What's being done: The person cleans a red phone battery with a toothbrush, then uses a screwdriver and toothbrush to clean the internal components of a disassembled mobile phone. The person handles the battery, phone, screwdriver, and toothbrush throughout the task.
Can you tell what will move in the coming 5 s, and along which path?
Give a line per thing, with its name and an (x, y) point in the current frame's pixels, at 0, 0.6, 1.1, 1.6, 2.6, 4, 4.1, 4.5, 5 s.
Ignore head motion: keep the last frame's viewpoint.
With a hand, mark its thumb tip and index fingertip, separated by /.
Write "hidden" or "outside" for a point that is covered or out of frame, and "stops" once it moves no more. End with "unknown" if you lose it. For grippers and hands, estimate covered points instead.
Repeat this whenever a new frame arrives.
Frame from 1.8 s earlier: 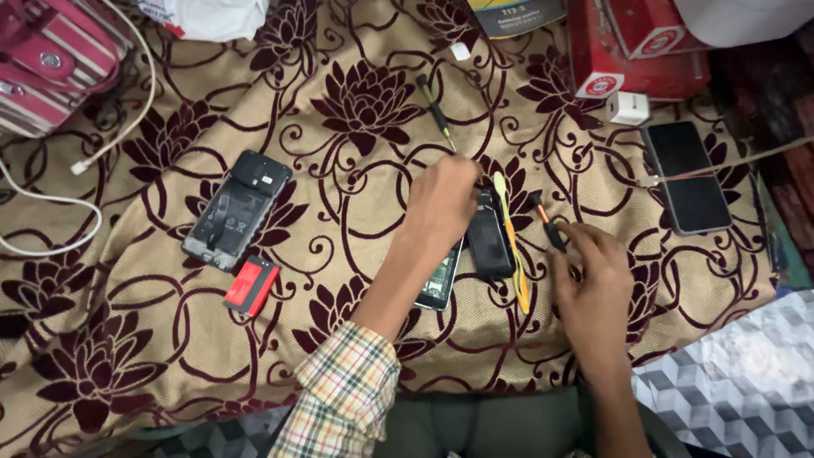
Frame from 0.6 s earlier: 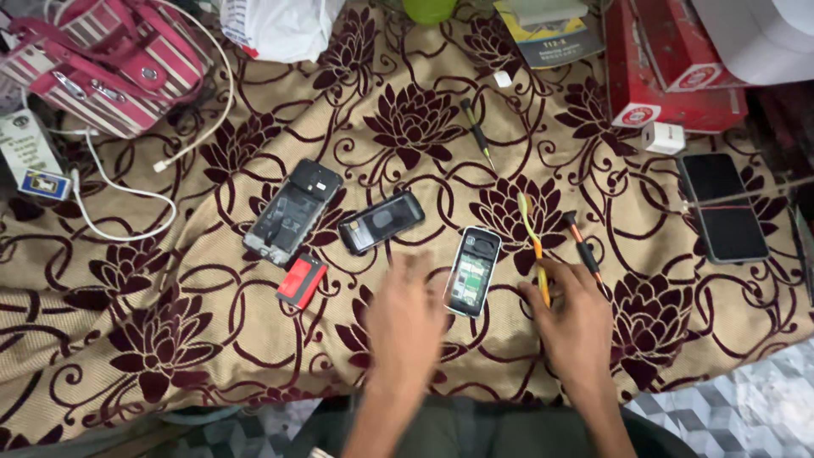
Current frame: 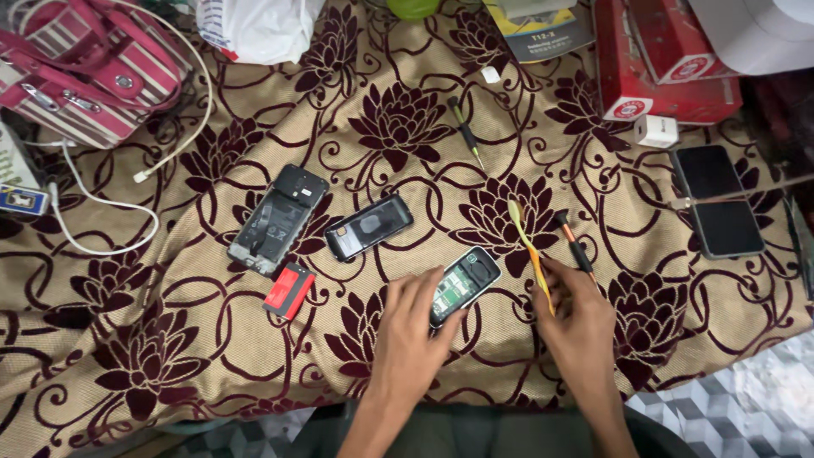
red phone battery: (290, 291) (290, 291) (297, 284) (381, 329) (425, 391) (439, 394) (439, 398) (436, 404) (422, 404)
yellow-orange toothbrush: (534, 257) (566, 283) (566, 304) (474, 376) (504, 405) (504, 421) (498, 436) (514, 424) (517, 410)
left hand: (462, 313)/(439, 269) (457, 321)/(441, 279) (307, 291)/(281, 253) (348, 309)/(401, 301) (372, 417)/(450, 348) (411, 362)/(455, 350) (407, 362)/(458, 352) (423, 365)/(453, 350) (374, 366)/(425, 351)
right hand: (540, 291)/(549, 263) (578, 302)/(581, 289) (581, 325)/(580, 305) (484, 389)/(479, 372) (522, 418)/(517, 400) (520, 444)/(512, 430) (523, 434)/(516, 427) (528, 423)/(540, 419) (532, 422)/(537, 421)

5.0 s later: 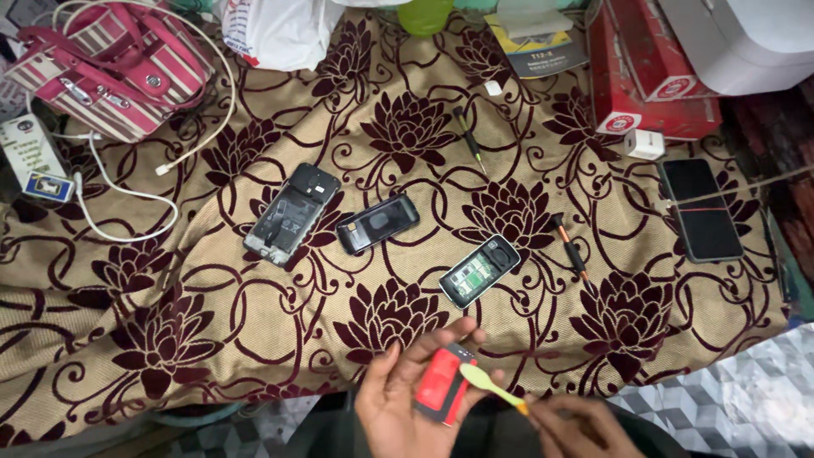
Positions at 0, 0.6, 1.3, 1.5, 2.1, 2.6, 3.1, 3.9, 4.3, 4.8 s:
yellow-orange toothbrush: (523, 407) (518, 395) (508, 427) (488, 452) (509, 443) (514, 419) (514, 419) (509, 457) (564, 406) (519, 432)
left hand: (395, 350)/(446, 336) (348, 383)/(447, 312) (386, 417)/(429, 293) (345, 374)/(450, 305) (367, 337)/(456, 326) (366, 341)/(476, 316) (368, 342)/(475, 323) (371, 342)/(472, 331) (361, 346)/(460, 327) (366, 343)/(465, 324)
right hand: (537, 418)/(542, 418) (526, 440)/(519, 416) (536, 433)/(531, 412) (510, 443)/(516, 423) outside/(506, 434) (538, 436)/(528, 415) (540, 434)/(541, 409) (564, 452)/(551, 418) (580, 430)/(581, 416) (550, 439)/(548, 420)

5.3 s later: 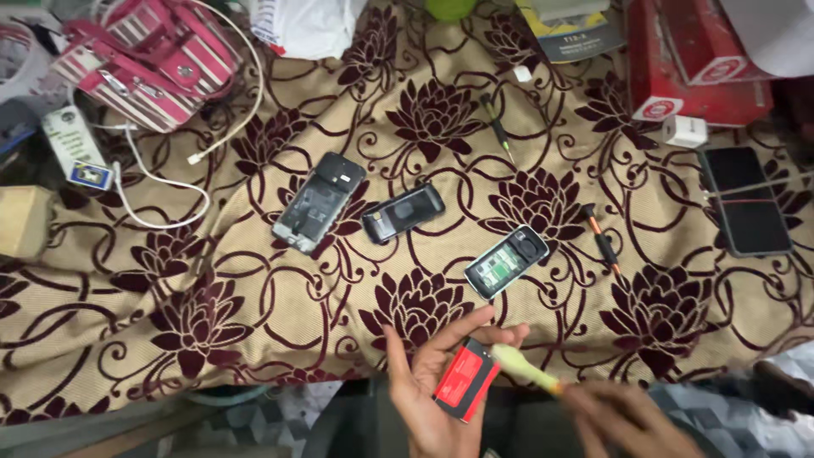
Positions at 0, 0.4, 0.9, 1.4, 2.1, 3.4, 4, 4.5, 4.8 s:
red phone battery: (467, 380) (480, 384) (486, 375) (482, 379) (474, 361) (499, 397) (478, 374) (469, 362) (479, 359)
yellow-orange toothbrush: (558, 388) (527, 422) (537, 414) (517, 430) (534, 421) (509, 445) (522, 426) (518, 392) (530, 417)
left hand: (385, 332)/(491, 315) (393, 331)/(511, 321) (403, 326)/(517, 314) (411, 322)/(487, 318) (452, 332)/(473, 321) (513, 387)/(502, 324) (444, 339)/(497, 329) (424, 329)/(463, 345) (415, 337)/(467, 353)
right hand: (582, 414)/(575, 391) (558, 428)/(558, 405) (551, 441)/(559, 423) (539, 426)/(552, 415) (543, 426)/(544, 416) (555, 427)/(564, 414) (554, 441)/(549, 416) (527, 422)/(531, 406) (540, 433)/(545, 417)

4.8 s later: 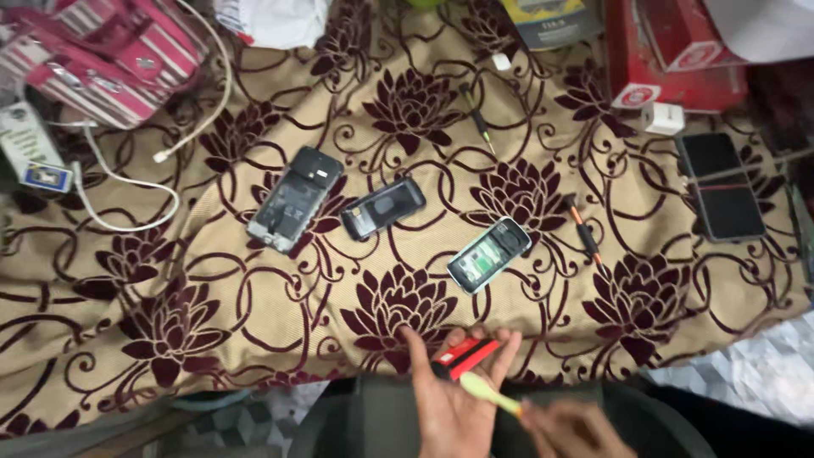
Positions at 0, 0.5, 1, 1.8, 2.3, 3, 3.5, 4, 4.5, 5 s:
red phone battery: (467, 358) (471, 364) (480, 370) (486, 359) (479, 353) (486, 364) (486, 367) (484, 366) (487, 366) (481, 359)
yellow-orange toothbrush: (521, 411) (541, 396) (495, 411) (545, 369) (546, 361) (554, 390) (548, 374) (554, 380) (549, 373) (531, 396)
left hand: (401, 337)/(454, 351) (435, 326)/(474, 324) (442, 329)/(500, 322) (432, 311)/(522, 305) (422, 309)/(512, 298) (417, 311)/(518, 312) (422, 312)/(507, 325) (425, 312)/(509, 319) (428, 314)/(509, 318) (426, 311)/(501, 306)
right hand: (532, 427)/(537, 410) (542, 417)/(550, 399) (534, 403)/(534, 385) (558, 361)/(563, 351) (559, 364)/(564, 355) (560, 376)/(568, 370) (555, 379)/(568, 375) (561, 385)/(573, 381) (555, 380)/(565, 373) (541, 388)/(549, 384)

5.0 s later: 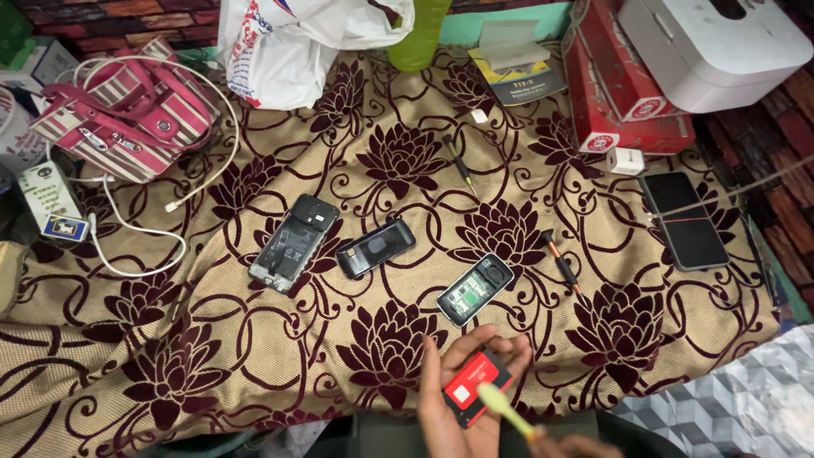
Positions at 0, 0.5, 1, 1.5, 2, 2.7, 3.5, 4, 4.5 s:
red phone battery: (476, 387) (480, 382) (472, 370) (464, 378) (463, 385) (464, 410) (416, 382) (334, 305) (316, 307)
yellow-orange toothbrush: (533, 434) (546, 396) (528, 426) (515, 430) (545, 429) (508, 419) (465, 437) (578, 389) (595, 258)
left hand: (422, 343)/(492, 334) (421, 346)/(502, 338) (441, 343)/(464, 345) (444, 343)/(457, 341) (428, 345)/(472, 324) (438, 361)/(457, 342) (384, 329)/(394, 323) (347, 280)/(334, 264) (376, 320)/(361, 299)
right hand: (543, 426)/(550, 421) (547, 416)/(559, 420) (536, 451)/(537, 442) (527, 441)/(530, 438) (557, 432)/(573, 423) (521, 433)/(523, 417) (471, 446)/(476, 430) (583, 402)/(586, 383) (593, 284)/(605, 258)

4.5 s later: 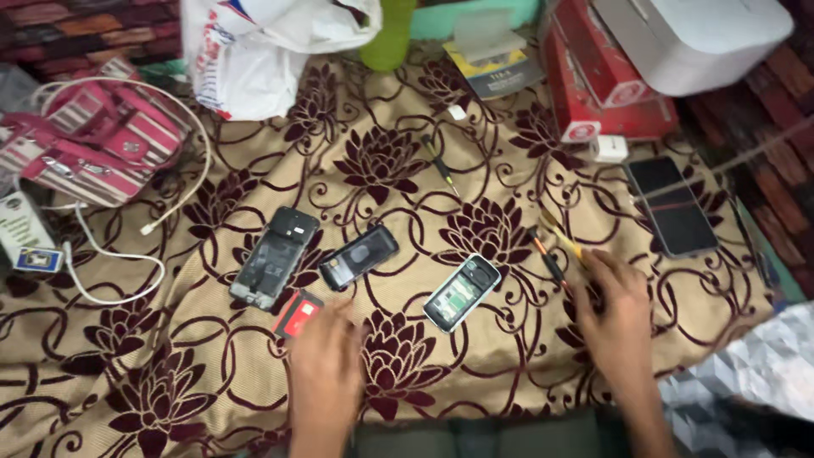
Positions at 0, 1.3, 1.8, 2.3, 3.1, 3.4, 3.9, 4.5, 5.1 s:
orange and black screwdriver: (549, 261) (535, 258) (531, 256) (533, 251) (469, 264) (460, 269) stops
left hand: (360, 328)/(345, 308) (444, 334)/(430, 303) (445, 333)/(429, 301) (441, 356)/(426, 325) (442, 345)/(443, 324) (450, 346)/(448, 326) (451, 344)/(435, 309) stops
right hand: (578, 279)/(589, 252) (538, 268)/(559, 225) (532, 261)/(549, 219) (527, 275)/(558, 224) (481, 283)/(519, 242) (475, 297)/(514, 264) (476, 302)/(516, 267) (477, 298)/(522, 270) (477, 302)/(521, 278)

